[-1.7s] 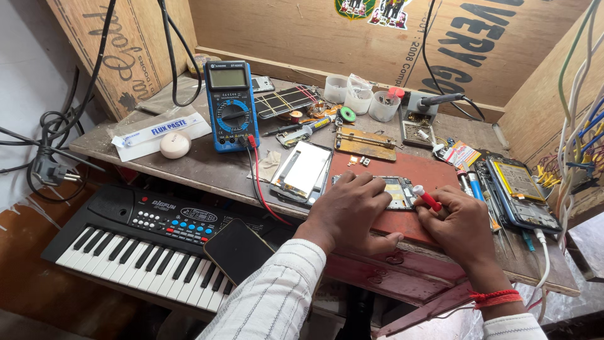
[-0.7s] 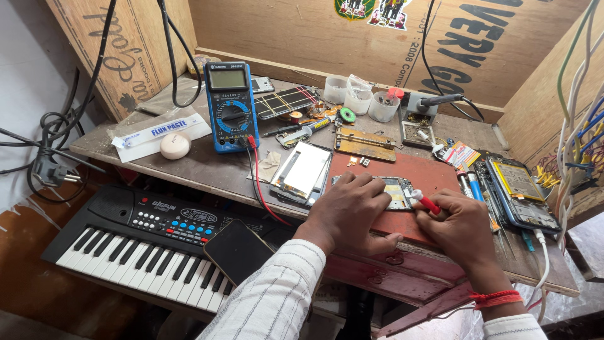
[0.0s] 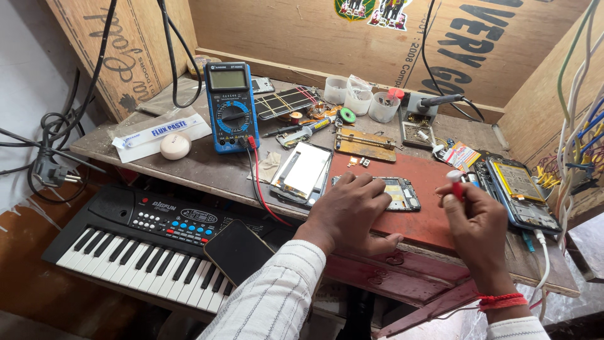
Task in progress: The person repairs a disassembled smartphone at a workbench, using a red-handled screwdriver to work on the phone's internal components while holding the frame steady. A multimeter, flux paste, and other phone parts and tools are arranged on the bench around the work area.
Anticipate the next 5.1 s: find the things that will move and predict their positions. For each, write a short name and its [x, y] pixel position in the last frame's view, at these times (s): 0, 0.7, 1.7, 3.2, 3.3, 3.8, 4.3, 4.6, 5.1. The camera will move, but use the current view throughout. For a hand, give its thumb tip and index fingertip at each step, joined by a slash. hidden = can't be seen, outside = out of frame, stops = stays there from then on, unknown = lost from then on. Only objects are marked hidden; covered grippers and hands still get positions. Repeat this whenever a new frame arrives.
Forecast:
red-handled screwdriver: [458, 191] [455, 182] [437, 181] [424, 175] [425, 174] [426, 175] [427, 176] [427, 174] [433, 177]
left hand: [399, 242]/[377, 209] [395, 242]/[376, 209] [387, 241]/[371, 207] [384, 240]/[370, 207] [385, 240]/[369, 207] stops
right hand: [449, 194]/[442, 191] [442, 182]/[481, 159] [423, 185]/[457, 161] [417, 183]/[438, 159] [421, 184]/[438, 159] [414, 186]/[440, 161] [411, 184]/[436, 156] [422, 182]/[436, 159] [423, 180]/[449, 162]

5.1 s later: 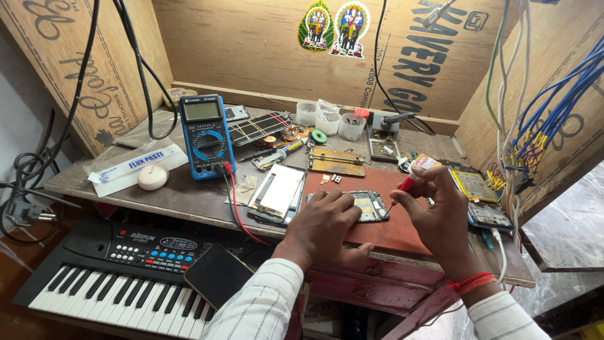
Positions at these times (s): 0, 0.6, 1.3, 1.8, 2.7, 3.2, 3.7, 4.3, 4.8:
red-handled screwdriver: [404, 188] [392, 188] [397, 189] [393, 188] [396, 189] [399, 188] [411, 191] [391, 186] [396, 187]
right hand: [395, 191]/[416, 173] [382, 197]/[398, 170] [382, 199]/[408, 171] [382, 200]/[401, 172] [385, 197]/[401, 170] [389, 195]/[408, 172] [396, 196]/[427, 176] [379, 195]/[400, 171] [382, 195]/[406, 172]

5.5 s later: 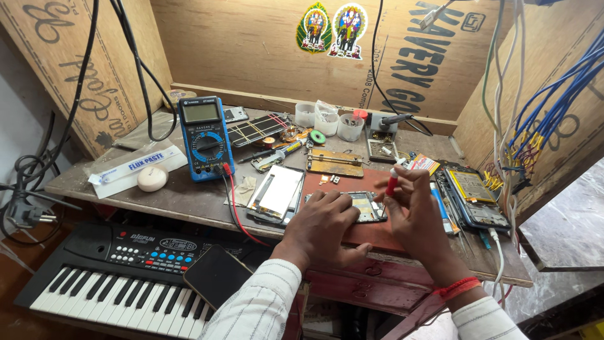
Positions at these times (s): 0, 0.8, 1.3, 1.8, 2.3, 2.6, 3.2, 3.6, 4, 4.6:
red-handled screwdriver: [391, 188] [387, 189] [395, 187] [409, 185] [406, 188] [405, 188] [388, 187] [392, 185] stops
right hand: [382, 196]/[396, 171] [376, 198]/[393, 173] [376, 198]/[405, 172] [398, 195]/[421, 160] [395, 198]/[417, 166] [394, 199]/[416, 167] [388, 195]/[387, 169] [385, 192]/[395, 167] [382, 200]/[394, 171] [386, 196]/[395, 169]

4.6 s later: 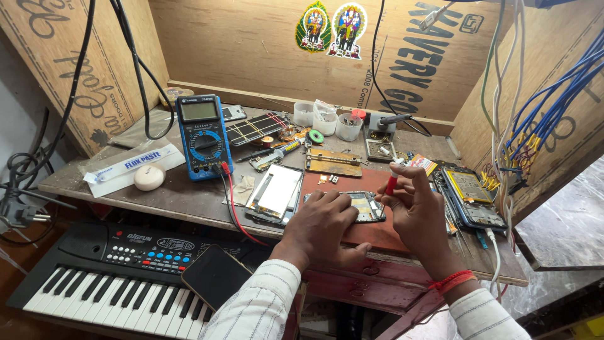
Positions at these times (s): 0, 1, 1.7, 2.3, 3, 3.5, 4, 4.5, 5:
red-handled screwdriver: [391, 186] [396, 186] [400, 189] [436, 174] [421, 200] [407, 198] [387, 194] [386, 196] [390, 198]
left hand: [367, 249]/[349, 219] [369, 250]/[350, 219] [369, 249]/[350, 219] [367, 251]/[352, 212] [367, 251]/[354, 206] [368, 252]/[354, 206] [370, 251]/[354, 208] stops
right hand: [384, 196]/[392, 169] [384, 195]/[402, 167] [383, 190]/[409, 171] [426, 176]/[449, 152] [405, 203]/[406, 199] [400, 204]/[401, 198] [383, 201]/[381, 192] [378, 202]/[379, 196] [385, 203]/[380, 194]

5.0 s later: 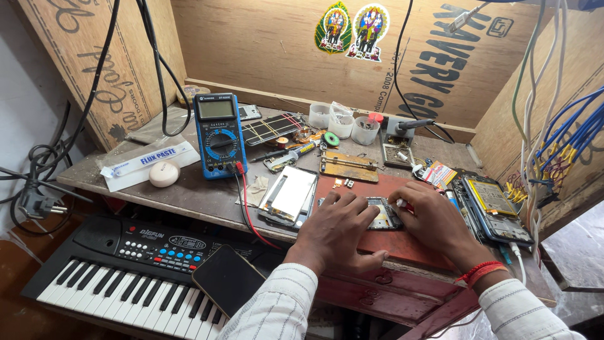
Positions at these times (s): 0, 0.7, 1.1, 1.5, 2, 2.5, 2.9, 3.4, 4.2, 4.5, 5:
red-handled screwdriver: [404, 205] [415, 203] [432, 191] [436, 175] [414, 177] [410, 179] [405, 177] [399, 179] [400, 181] [396, 182] [393, 178]
right hand: [398, 210]/[394, 200] [404, 208]/[397, 193] [424, 193]/[438, 171] [425, 184]/[455, 153] [400, 188]/[428, 158] [398, 188]/[425, 157] [394, 191]/[416, 158] [395, 189]/[409, 160] [394, 189]/[409, 163] [389, 194]/[404, 167] [385, 193]/[398, 159]

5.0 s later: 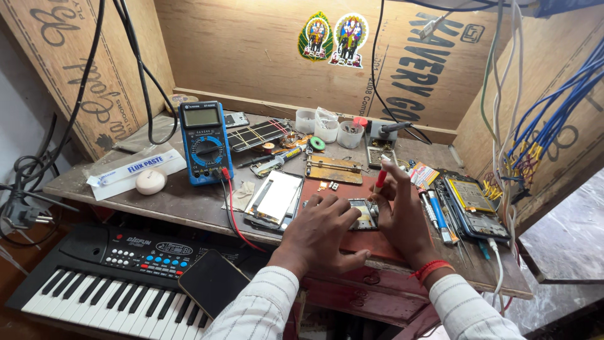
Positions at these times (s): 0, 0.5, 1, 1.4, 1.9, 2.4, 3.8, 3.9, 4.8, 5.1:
red-handled screwdriver: [380, 180] [379, 178] [374, 177] [371, 178] [374, 174] [385, 169] [387, 169] [387, 169] [382, 173] [381, 177]
left hand: [366, 257]/[349, 223] [359, 255]/[344, 221] [355, 253]/[345, 215] [352, 253]/[344, 215] [374, 263]/[369, 251] outside outside outside [366, 238]/[351, 215] [367, 241]/[351, 217]
right hand: [373, 196]/[384, 162] [372, 192]/[385, 158] [372, 193]/[380, 159] [369, 193]/[377, 158] [372, 189]/[382, 155] [376, 185]/[392, 151] [378, 183]/[394, 151] [382, 185]/[393, 151] [381, 188]/[387, 156] [376, 192]/[386, 160]

